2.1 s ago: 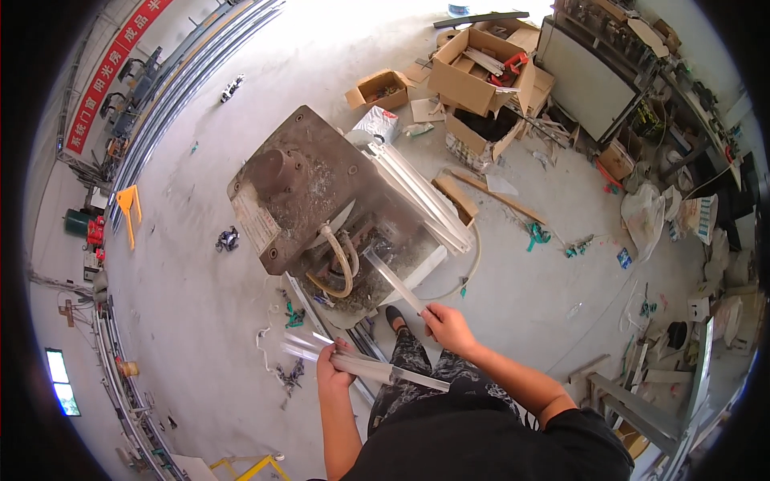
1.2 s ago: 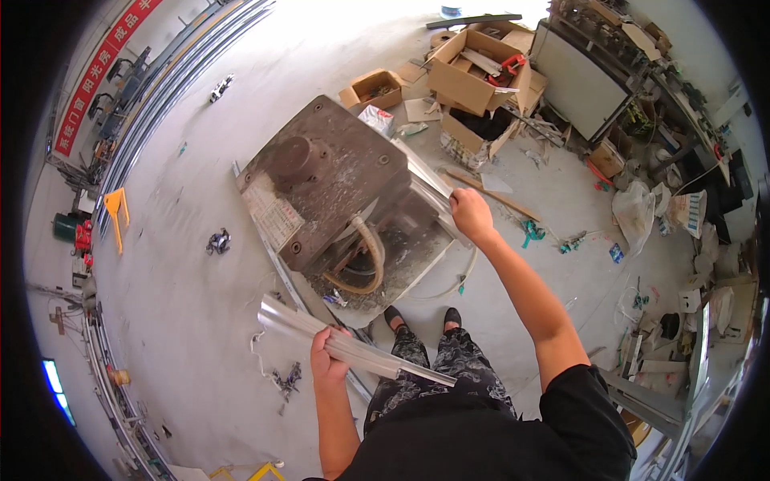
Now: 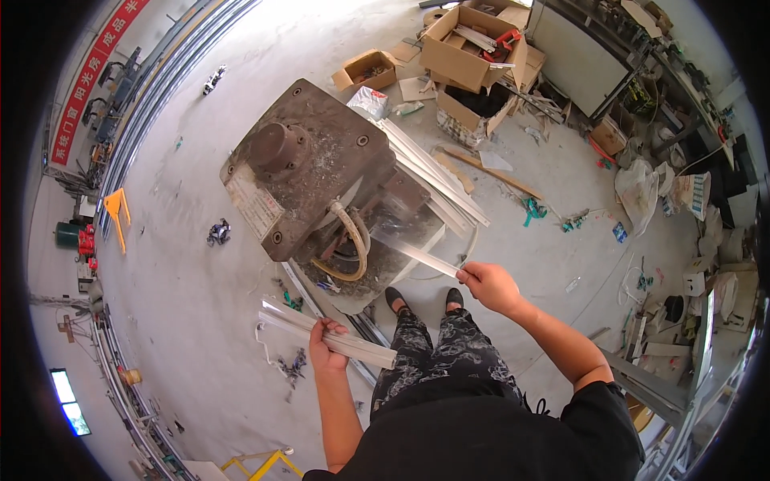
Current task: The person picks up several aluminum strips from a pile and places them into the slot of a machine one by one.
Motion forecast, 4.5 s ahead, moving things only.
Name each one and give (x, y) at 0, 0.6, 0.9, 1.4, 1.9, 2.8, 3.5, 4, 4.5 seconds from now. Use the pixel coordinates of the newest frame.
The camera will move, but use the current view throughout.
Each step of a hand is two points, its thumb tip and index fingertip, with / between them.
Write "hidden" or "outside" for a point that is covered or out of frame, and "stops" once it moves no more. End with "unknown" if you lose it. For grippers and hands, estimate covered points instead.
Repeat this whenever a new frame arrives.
bundle of aluminum strips: (330, 338) (342, 339) (347, 335) (340, 331) (303, 319) (332, 354) (322, 356) (325, 351) (333, 358)
aluminum strip: (421, 256) (414, 264) (413, 261) (403, 261) (413, 259) (421, 274) (432, 281) (484, 284) (417, 258)
left hand: (319, 321)/(321, 322) (333, 324)/(336, 327) (338, 320)/(341, 323) (331, 316)/(333, 319) (297, 307)/(298, 309) (321, 343)/(323, 345) (314, 342)/(316, 343) (313, 336)/(316, 338) (322, 341)/(324, 343)
right hand: (462, 275)/(467, 281) (453, 287)/(459, 293) (450, 284)/(455, 288) (433, 285)/(440, 292) (442, 285)/(448, 292) (422, 275)/(428, 284) (430, 274)/(434, 271) (491, 308)/(490, 303) (449, 279)/(447, 285)

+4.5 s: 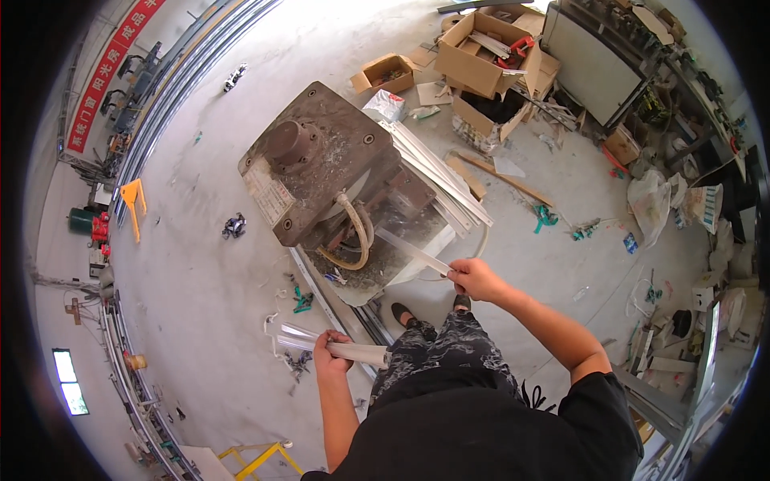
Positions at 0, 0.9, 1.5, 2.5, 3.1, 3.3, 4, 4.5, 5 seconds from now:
bundle of aluminum strips: (336, 349) (313, 308) (286, 265) (327, 312) (282, 305) (286, 292) (299, 292) (305, 314) (313, 314)
aluminum strip: (421, 255) (435, 266) (441, 261) (418, 256) (485, 212) (430, 155) hidden hidden hidden
aluminum strip: hidden hidden hidden hidden hidden hidden (385, 287) (445, 262) (428, 254)
left hand: (326, 332)/(327, 333) (317, 304)/(318, 299) (295, 260)/(297, 257) (332, 302)/(333, 295) (283, 296)/(286, 296) (291, 285)/(293, 283) (329, 293)/(327, 288) (305, 300)/(307, 299) (311, 301)/(314, 301)
right hand: (451, 276)/(449, 283) (443, 276)/(441, 282) (449, 273)/(446, 276) (431, 272)/(429, 278) (504, 245)/(508, 246) (453, 184)/(456, 182) (449, 315)/(450, 306) (483, 285)/(491, 301) (468, 277)/(475, 295)

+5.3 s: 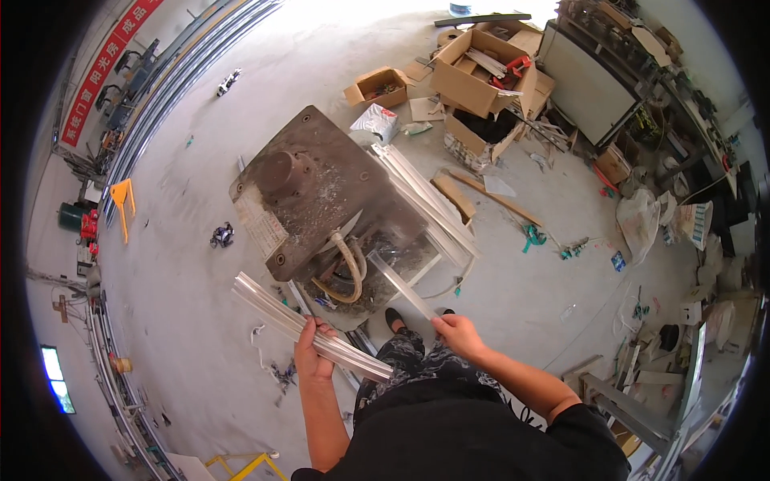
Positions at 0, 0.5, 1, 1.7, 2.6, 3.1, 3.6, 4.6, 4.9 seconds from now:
bundle of aluminum strips: (310, 333) (286, 320) (255, 297) (304, 355) (292, 347) (294, 343) (303, 354) (269, 304) (268, 301)
aluminum strip: (405, 290) (408, 291) (409, 286) (404, 287) (520, 353) (413, 293) (408, 278) (430, 294) (427, 295)
left hand: (310, 322)/(311, 320) (284, 308)/(284, 308) (252, 284)/(254, 285) (294, 341)/(297, 342) (285, 332)/(290, 333) (288, 329)/(291, 329) (294, 340)/(296, 340) (269, 293)/(271, 286) (267, 292)/(275, 285)
right hand: (436, 321)/(440, 336) (434, 318)/(436, 335) (438, 321)/(439, 336) (415, 302)/(417, 309) (496, 341)/(486, 339) (440, 317)/(437, 320) (435, 300)/(435, 306) (432, 303)/(432, 310) (429, 301)/(427, 308)

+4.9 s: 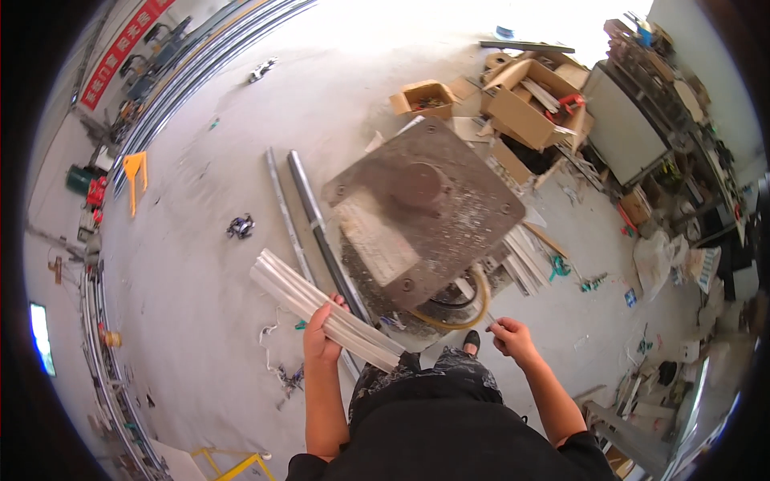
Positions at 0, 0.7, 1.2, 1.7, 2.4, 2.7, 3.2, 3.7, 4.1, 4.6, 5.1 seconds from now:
bundle of aluminum strips: (325, 315) (381, 377) (360, 365) (319, 358) (379, 331) (395, 336) (390, 341) (364, 340) (389, 316) (395, 310) (391, 329)
aluminum strip: (491, 320) (466, 304) (469, 305) (553, 272) hidden hidden hidden hidden hidden hidden hidden
aluminum strip: hidden hidden hidden hidden (418, 334) (441, 336) (433, 334) (449, 247) (444, 268) (435, 282) (529, 300)
left hand: (326, 306)/(333, 298) (376, 363)/(377, 359) (356, 356)/(354, 344) (313, 347)/(318, 340) (405, 334)/(396, 322) (429, 338)/(423, 324) (421, 338)/(412, 325) (403, 341)/(403, 335) (430, 323)/(425, 315) (434, 314)/(428, 305) (417, 327)/(419, 322)
right hand: (493, 326)/(489, 332) (480, 325)/(476, 331) (489, 328)/(490, 327) (561, 300)/(561, 301) (452, 354)/(455, 340) (487, 351)/(487, 350) (479, 367)/(481, 346) (511, 359)/(507, 343) (488, 355)/(493, 327) (477, 364)/(482, 344) (509, 345)/(507, 339)

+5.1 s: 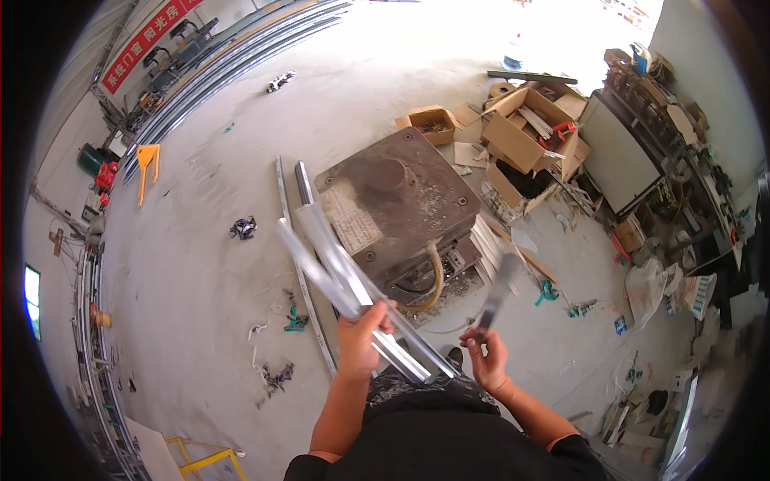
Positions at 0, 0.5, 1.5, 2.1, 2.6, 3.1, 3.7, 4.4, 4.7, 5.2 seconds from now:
bundle of aluminum strips: (357, 303) (323, 328) (332, 335) (290, 291) (305, 278) (329, 359) (331, 351) (326, 335) (323, 345) (331, 356)
aluminum strip: (496, 297) (447, 315) (434, 300) (434, 294) (438, 301) (440, 302) (444, 310) (488, 368) (485, 345) (465, 322)
left hand: (381, 304)/(384, 301) (324, 316)/(323, 312) (328, 320)/(329, 318) (283, 276)/(285, 281) (302, 265)/(304, 264) (319, 344)/(321, 342) (324, 335)/(325, 333) (320, 317)/(323, 317) (316, 325)/(318, 324) (323, 337)/(326, 335)
right hand: (473, 339)/(472, 334) (467, 336)/(466, 343) (443, 313)/(441, 324) (447, 314)/(446, 326) (445, 312)/(442, 321) (444, 311)/(441, 320) (450, 324)/(448, 334) (504, 379)/(481, 365) (482, 355)/(485, 335) (470, 325)/(461, 331)

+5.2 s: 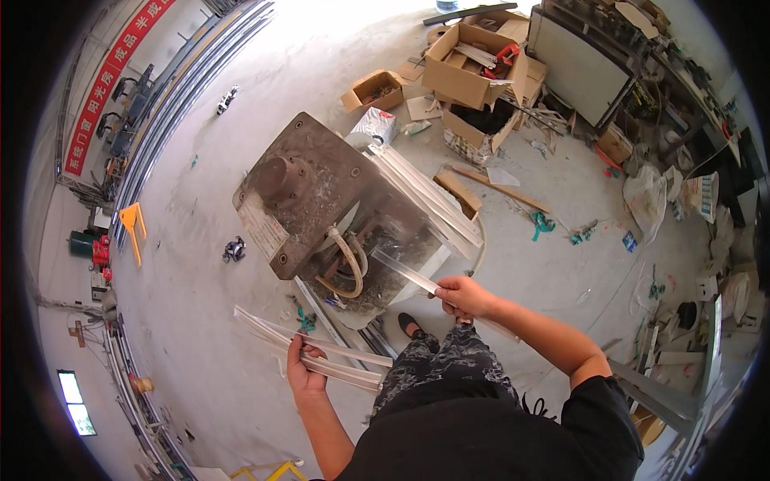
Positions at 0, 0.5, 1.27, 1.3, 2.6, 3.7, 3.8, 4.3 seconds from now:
bundle of aluminum strips: (309, 355) (316, 352) (281, 322) (278, 320) (304, 348) (306, 301) (314, 298) (318, 311)
aluminum strip: (433, 289) (410, 278) (409, 277) (410, 275) (399, 273) (452, 206) (441, 212) (437, 262)
left hand: (297, 339)/(300, 336) (306, 335)/(309, 333) (274, 308)/(277, 308) (270, 304)/(273, 305) (295, 335)/(298, 334) (332, 310)/(338, 314) (337, 308)/(344, 309) (344, 313)/(354, 312)
right hand: (438, 291)/(433, 299) (432, 298)/(433, 304) (425, 294)/(425, 303) (426, 294)/(426, 302) (418, 292)/(418, 299) (475, 205)/(471, 199) (468, 237)/(464, 236) (481, 308)/(475, 311)

